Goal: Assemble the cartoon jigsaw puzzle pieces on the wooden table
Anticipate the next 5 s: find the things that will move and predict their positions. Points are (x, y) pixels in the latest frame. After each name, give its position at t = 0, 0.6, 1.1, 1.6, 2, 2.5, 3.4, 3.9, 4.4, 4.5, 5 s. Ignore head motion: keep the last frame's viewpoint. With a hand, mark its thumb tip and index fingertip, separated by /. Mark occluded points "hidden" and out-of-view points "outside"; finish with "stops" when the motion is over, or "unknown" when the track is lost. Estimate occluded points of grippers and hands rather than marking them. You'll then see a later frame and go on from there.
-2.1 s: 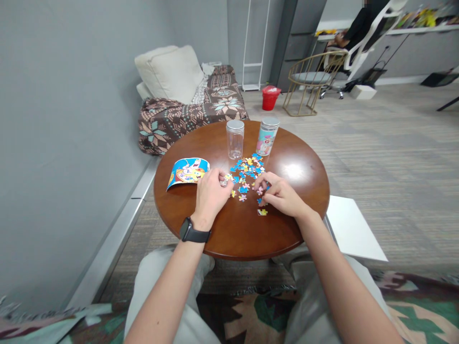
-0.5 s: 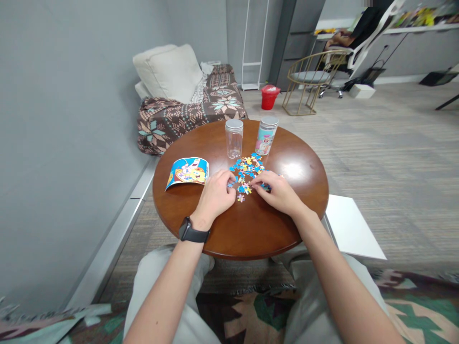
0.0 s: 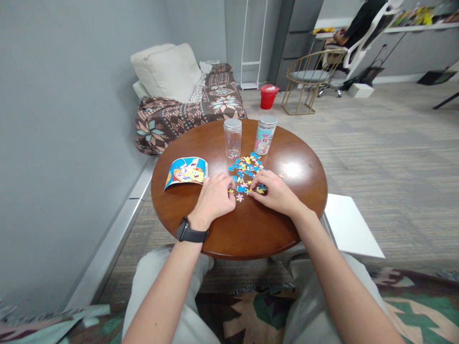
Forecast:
left hand: (228, 193)/(233, 192) (240, 193)/(236, 194) (242, 194)/(233, 195) (238, 195)/(241, 193) (239, 195)/(239, 192) (244, 191)/(244, 190) (241, 192)/(243, 194) (243, 194)/(241, 193) (240, 191)/(242, 193) (242, 192)/(243, 194) (249, 202)/(249, 205)
right hand: (250, 191)/(252, 192) (253, 189)/(249, 191) (254, 188)/(248, 191) (254, 190)/(248, 191) (252, 192)/(248, 191) (254, 188)/(251, 188) (251, 190)/(251, 195) (255, 183)/(255, 187) (262, 176)/(262, 180) (266, 173)/(266, 177) (290, 163)/(291, 169)

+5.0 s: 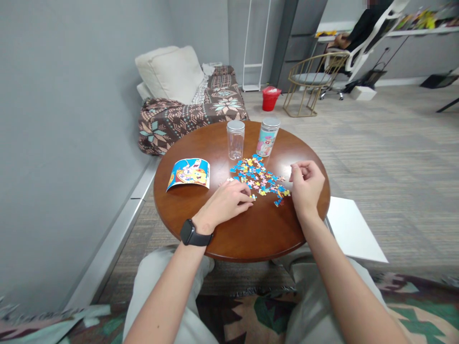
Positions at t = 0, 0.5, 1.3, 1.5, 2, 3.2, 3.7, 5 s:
left hand: (251, 204)/(251, 207) (218, 182)/(224, 181) (234, 192)/(237, 193) (240, 193)/(243, 196) (244, 199)/(249, 201) (217, 184)/(223, 186) (221, 186)/(227, 186) (239, 198)/(246, 200)
right hand: (293, 166)/(294, 171) (283, 170)/(284, 174) (265, 181)/(264, 184) (262, 183)/(261, 183) (256, 188)/(256, 185) (282, 183)/(277, 190) (283, 179)/(274, 182) (257, 187)/(251, 186)

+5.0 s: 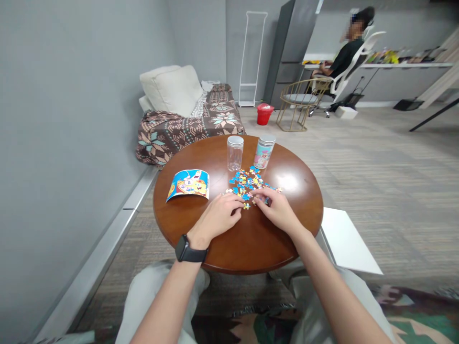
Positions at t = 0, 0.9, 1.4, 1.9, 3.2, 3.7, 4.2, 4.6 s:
left hand: (238, 209)/(246, 211) (242, 213)/(248, 216) (244, 214)/(249, 217) (244, 215)/(248, 218) (216, 204)/(224, 201) (217, 209)/(223, 201) (232, 207)/(222, 198) (234, 206)/(231, 200)
right hand: (256, 199)/(251, 197) (253, 205)/(249, 207) (265, 211)/(256, 213) (260, 212)/(254, 216) (293, 211)/(291, 212) (278, 212)/(283, 209) (276, 199)/(277, 195) (274, 205)/(270, 209)

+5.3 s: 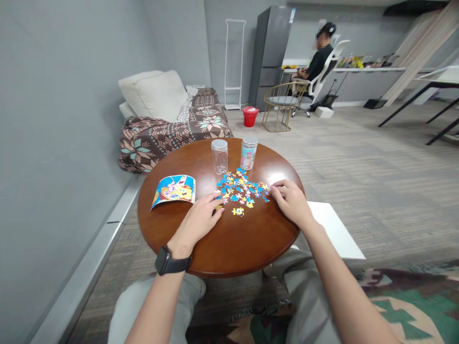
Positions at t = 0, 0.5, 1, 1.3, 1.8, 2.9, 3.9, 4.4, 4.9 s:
orange and pink puzzle piece: hidden hidden hidden hidden hidden (262, 187) (238, 210) stops
left hand: (221, 207)/(225, 202) (220, 207)/(224, 198) (220, 207)/(225, 198) (230, 217)/(242, 213) (232, 218)/(242, 218) (233, 223)/(241, 220) (234, 225)/(240, 224) stops
right hand: (272, 189)/(267, 194) (242, 196)/(238, 187) (265, 189)/(259, 184) (262, 185)/(259, 184) (266, 186)/(260, 183) (266, 188)/(260, 184) (241, 209)/(237, 212) (245, 204)/(241, 206) (243, 205)/(240, 208)

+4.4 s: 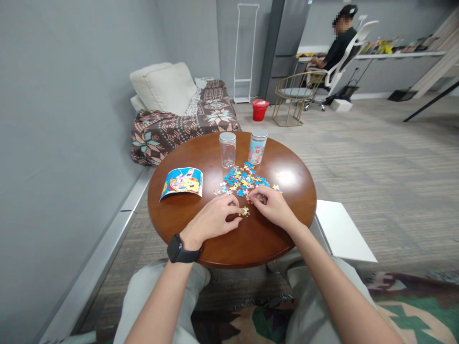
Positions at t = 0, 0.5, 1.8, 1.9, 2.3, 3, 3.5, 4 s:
right hand: (252, 199)/(248, 200) (250, 199)/(246, 202) (247, 201)/(243, 203) (247, 201)/(243, 204) (248, 202)/(244, 205) (249, 199)/(245, 201) (279, 187)/(276, 184) (276, 187)/(279, 187)

